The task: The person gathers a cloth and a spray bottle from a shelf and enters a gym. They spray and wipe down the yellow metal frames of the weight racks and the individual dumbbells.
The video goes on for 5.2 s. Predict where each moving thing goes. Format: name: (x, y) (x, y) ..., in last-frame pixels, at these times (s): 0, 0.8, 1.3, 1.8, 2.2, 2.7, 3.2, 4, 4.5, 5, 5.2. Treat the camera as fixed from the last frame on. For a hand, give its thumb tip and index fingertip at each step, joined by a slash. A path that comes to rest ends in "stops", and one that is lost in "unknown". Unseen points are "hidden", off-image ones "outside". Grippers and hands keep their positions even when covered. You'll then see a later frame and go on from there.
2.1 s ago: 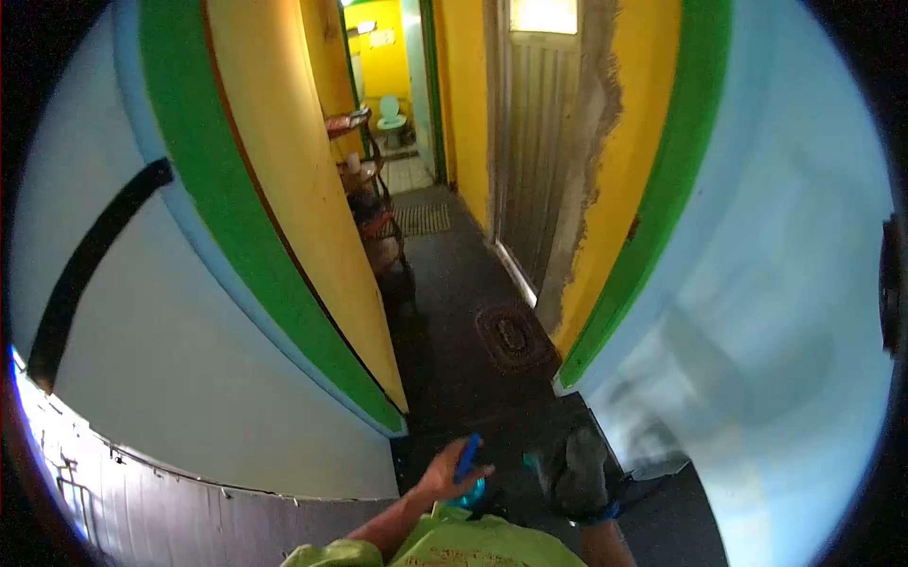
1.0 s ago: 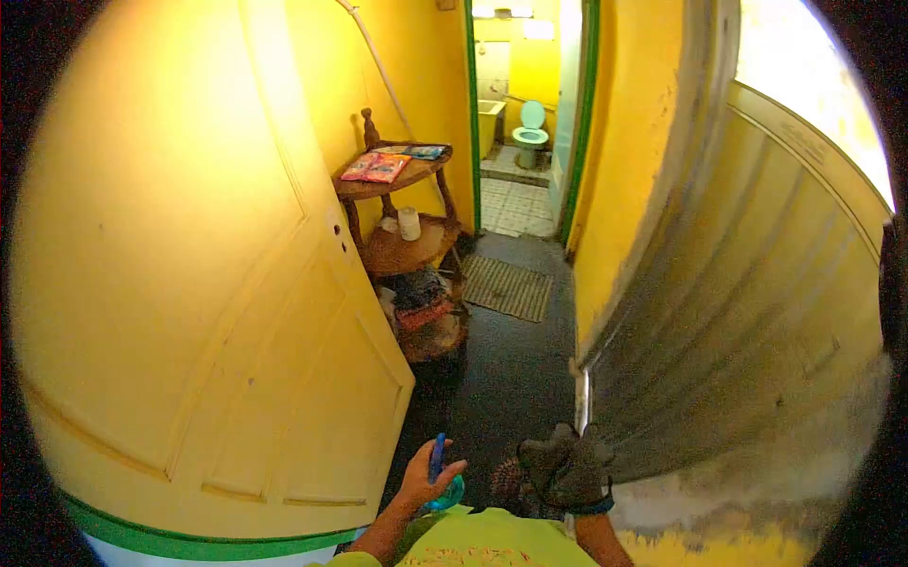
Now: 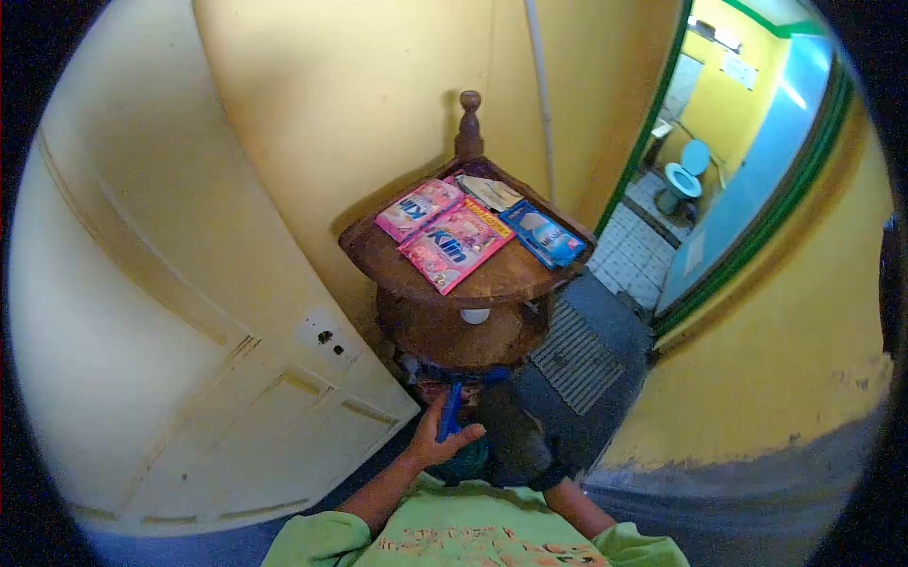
teal spray bottle with blue trigger: (453, 434) (444, 431) (435, 430) (432, 438) (432, 435) (394, 474) (393, 463) (412, 452) (421, 440) (450, 420) (456, 414)
dark blue and grey cloth: hidden (474, 422) (462, 425) (464, 441) (456, 434) (419, 460) (421, 452) (437, 453) (448, 436) (479, 413) (482, 408)
white plastic jar: (475, 315) (500, 303) (528, 289) (522, 238) stops
small clear plastic bag of white powder: hidden hidden hidden hidden hidden hidden (451, 319) (434, 256) (491, 135) (481, 182) (485, 182)
left hand: (481, 428)/(465, 394) (466, 423)/(441, 403) (456, 429)/(439, 398) (455, 438)/(438, 403) (449, 433)/(427, 407) (410, 467)/(380, 450) (411, 458)/(386, 436) (431, 456)/(414, 422) (443, 441)/(423, 410) (473, 419)/(449, 393) (478, 414)/(453, 388)

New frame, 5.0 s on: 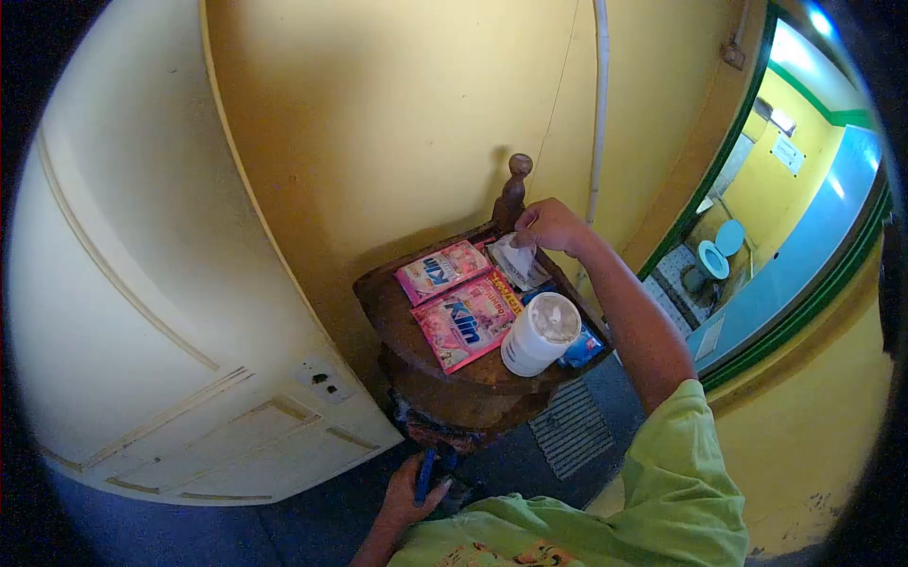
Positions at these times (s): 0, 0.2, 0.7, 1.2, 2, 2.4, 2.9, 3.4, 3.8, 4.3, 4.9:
teal spray bottle with blue trigger: (427, 482) (434, 477) (465, 465) (499, 454) (507, 444) (500, 448) (485, 450) (456, 460) (441, 464) (440, 472) (448, 472)
dark blue and grey cloth: (457, 482) (461, 477) (492, 460) (531, 445) (537, 427) (528, 430) (514, 439) (502, 434) (515, 433) (507, 410) (498, 406)
small clear plastic bag of white powder: (514, 255) (518, 255) (518, 255) (518, 255) (522, 237) (511, 234) stops
left hand: (450, 487)/(433, 456) (456, 483)/(438, 452) (484, 475)/(479, 441) (522, 462)/(513, 431) (532, 447)/(515, 415) (525, 450)/(504, 418) (511, 453)/(492, 421) (485, 461)/(470, 429) (454, 461)/(446, 439) (449, 466)/(441, 448) (459, 468)/(447, 444)
right hand: (517, 244)/(524, 235) (539, 239)/(550, 221) (550, 473)/(549, 468) (575, 262)/(565, 253) (537, 224)/(535, 226) (529, 222)/(525, 221) (621, 370)/(620, 365) (499, 446)/(498, 444) (515, 437)/(513, 436) (502, 413)/(522, 396) (484, 422)/(508, 390)

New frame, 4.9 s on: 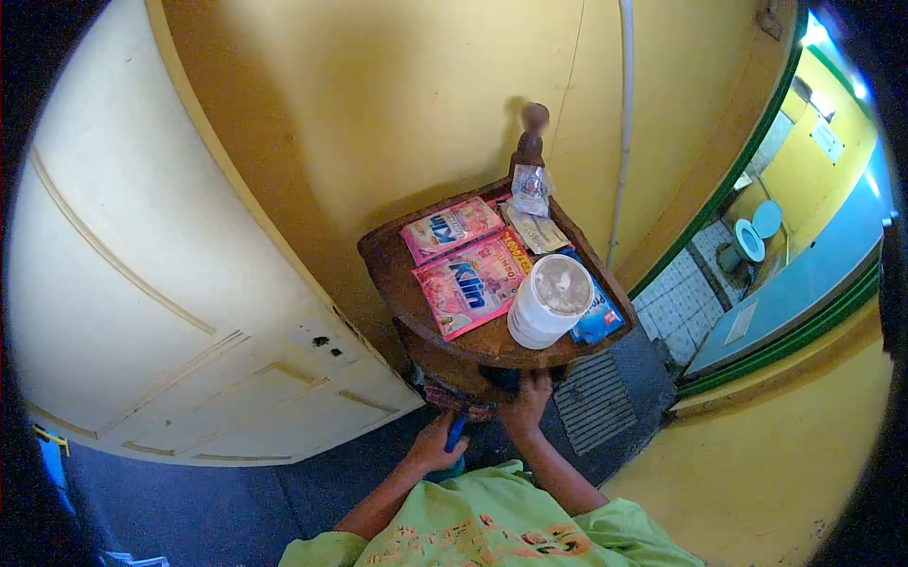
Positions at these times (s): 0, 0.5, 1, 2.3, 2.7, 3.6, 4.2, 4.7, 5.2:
teal spray bottle with blue trigger: (453, 444) (438, 447) (422, 453) (411, 452) (426, 452) (431, 457) (460, 453) (500, 437) (515, 436)
dark blue and grey cloth: (511, 377) (466, 369) (441, 323) (455, 378) (486, 368) (534, 411) (577, 389) (599, 345) (598, 324)
left hand: (465, 440)/(455, 414) (449, 447)/(431, 421) (432, 457)/(416, 433) (419, 458)/(408, 432) (434, 458)/(425, 427) (444, 466)/(445, 438) (478, 460)/(479, 432) (514, 439)/(512, 407) (529, 433)/(526, 405)
right hand: (495, 393)/(522, 360) (470, 393)/(478, 374) (442, 331)/(451, 310) (448, 418)/(445, 400) (480, 408)/(478, 386) (533, 411)/(548, 402) (565, 401)/(583, 382) (561, 370)/(595, 347) (540, 370)/(587, 335)

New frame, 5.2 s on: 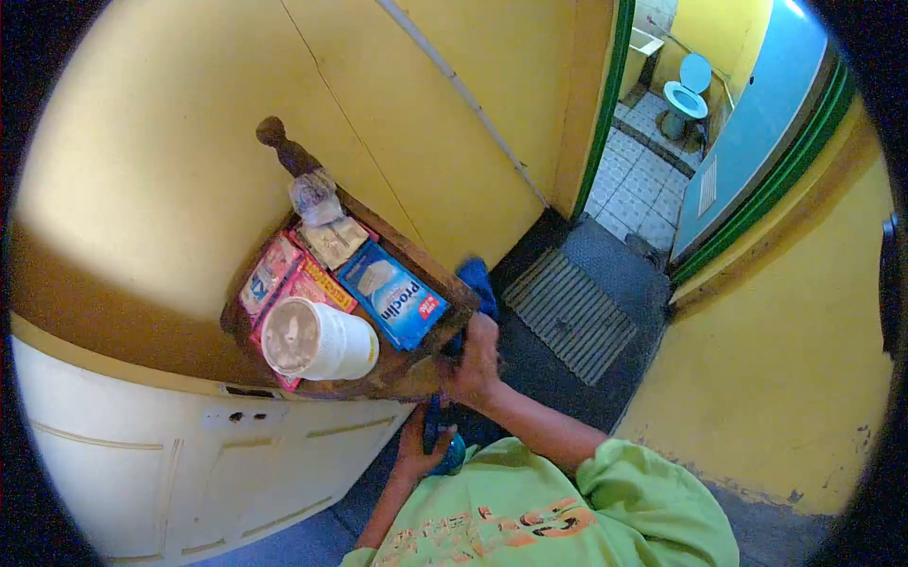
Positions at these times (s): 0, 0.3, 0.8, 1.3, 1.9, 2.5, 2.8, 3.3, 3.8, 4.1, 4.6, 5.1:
teal spray bottle with blue trigger: (440, 438) (445, 443) (439, 444) (496, 370) (512, 349) (510, 340) (506, 364) (509, 351) (508, 350) (497, 375) (509, 393) (527, 416)
dark blue and grey cloth: (475, 291) (470, 333) (447, 308) (406, 239) (363, 218) (351, 202) (370, 222) (421, 285) (421, 291) (460, 317) (523, 351) (527, 388)
left hand: (454, 429)/(440, 402) (461, 441)/(446, 416) (459, 442)/(441, 407) (509, 363)/(482, 344) (527, 343)/(495, 334) (517, 334)/(492, 320) (511, 358)/(491, 350) (520, 341)/(494, 333) (518, 339)/(489, 328) (507, 367)/(482, 360) (521, 395)/(486, 384) (534, 404)/(522, 401)
right hand: (431, 366)/(462, 311) (454, 351)/(471, 316) (463, 366)/(464, 334) (425, 276)/(406, 250) (402, 243)/(366, 223) (358, 226)/(346, 203) (374, 237)/(361, 212) (438, 299)/(425, 278) (427, 306)/(428, 281) (483, 330)/(478, 319) (526, 346)/(506, 349) (530, 378)/(518, 374)

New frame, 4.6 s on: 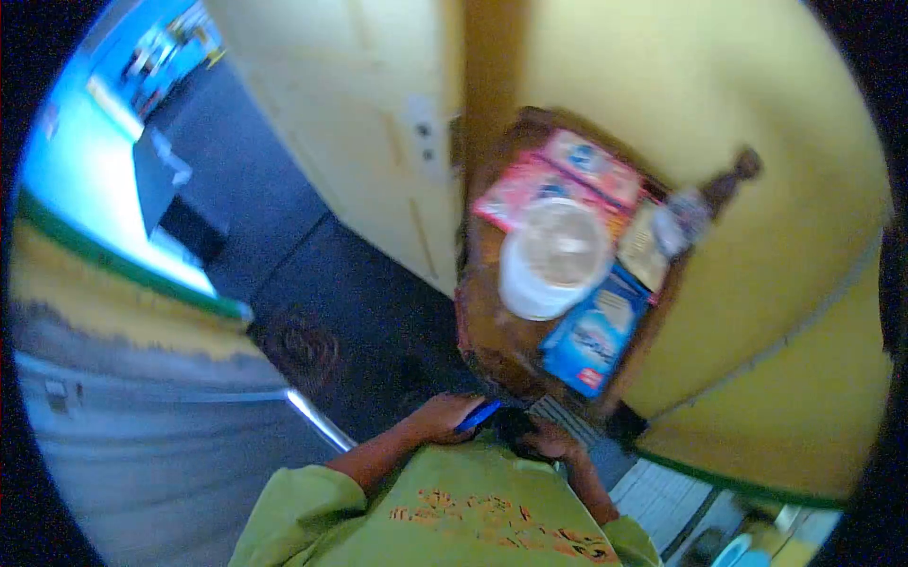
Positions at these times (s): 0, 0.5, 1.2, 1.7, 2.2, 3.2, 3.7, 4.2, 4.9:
teal spray bottle with blue trigger: (474, 418) (444, 424) (437, 425) (432, 415) (422, 399) (447, 399) (441, 390) (433, 386) (429, 385)
dark blue and grey cloth: (516, 430) (475, 428) (503, 374) (475, 392) (429, 319) (484, 376) (464, 363) (459, 338) (518, 334)
left hand: (472, 430)/(483, 395) (457, 433)/(460, 419) (442, 438)/(450, 412) (440, 420)/(438, 398) (431, 399)/(425, 380) (453, 400)/(451, 391) (447, 389)/(445, 380) (439, 384)/(437, 375) (434, 380)/(436, 373)
right hand: (521, 433)/(518, 411) (487, 434)/(490, 419) (499, 387)/(507, 368) (479, 398)/(482, 377) (438, 331)/(432, 322) (492, 367)/(494, 367) (470, 357)/(474, 346) (458, 356)/(459, 336) (511, 329)/(519, 321)

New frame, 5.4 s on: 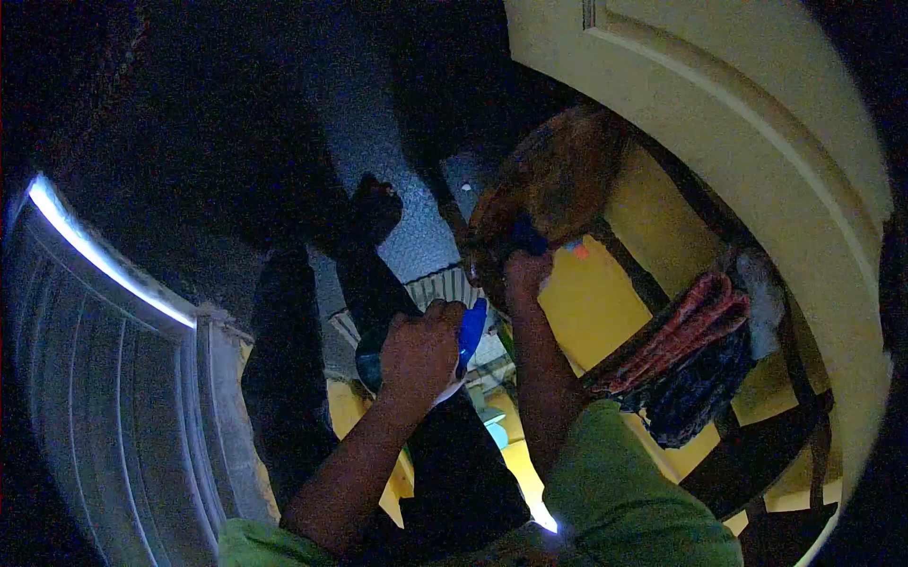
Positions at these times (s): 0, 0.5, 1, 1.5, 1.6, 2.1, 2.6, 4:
teal spray bottle with blue trigger: (428, 353) (425, 353) (424, 352) (414, 364) (412, 364) (434, 376) (422, 365) outside
dark blue and grey cloth: (522, 240) (575, 232) (476, 272) (539, 278) (539, 267) (556, 251) (422, 312) outside
left hand: (451, 344)/(453, 319) (452, 351)/(450, 320) (453, 358)/(450, 320) (438, 373)/(439, 335) (434, 377)/(438, 339) (452, 381)/(460, 350) (442, 386)/(447, 336) outside
right hand: (497, 251)/(510, 244) (508, 255)/(539, 258) (485, 284)/(491, 283) (503, 302)/(513, 290) (506, 280)/(517, 269) (564, 256)/(549, 239) (423, 330)/(427, 323) outside

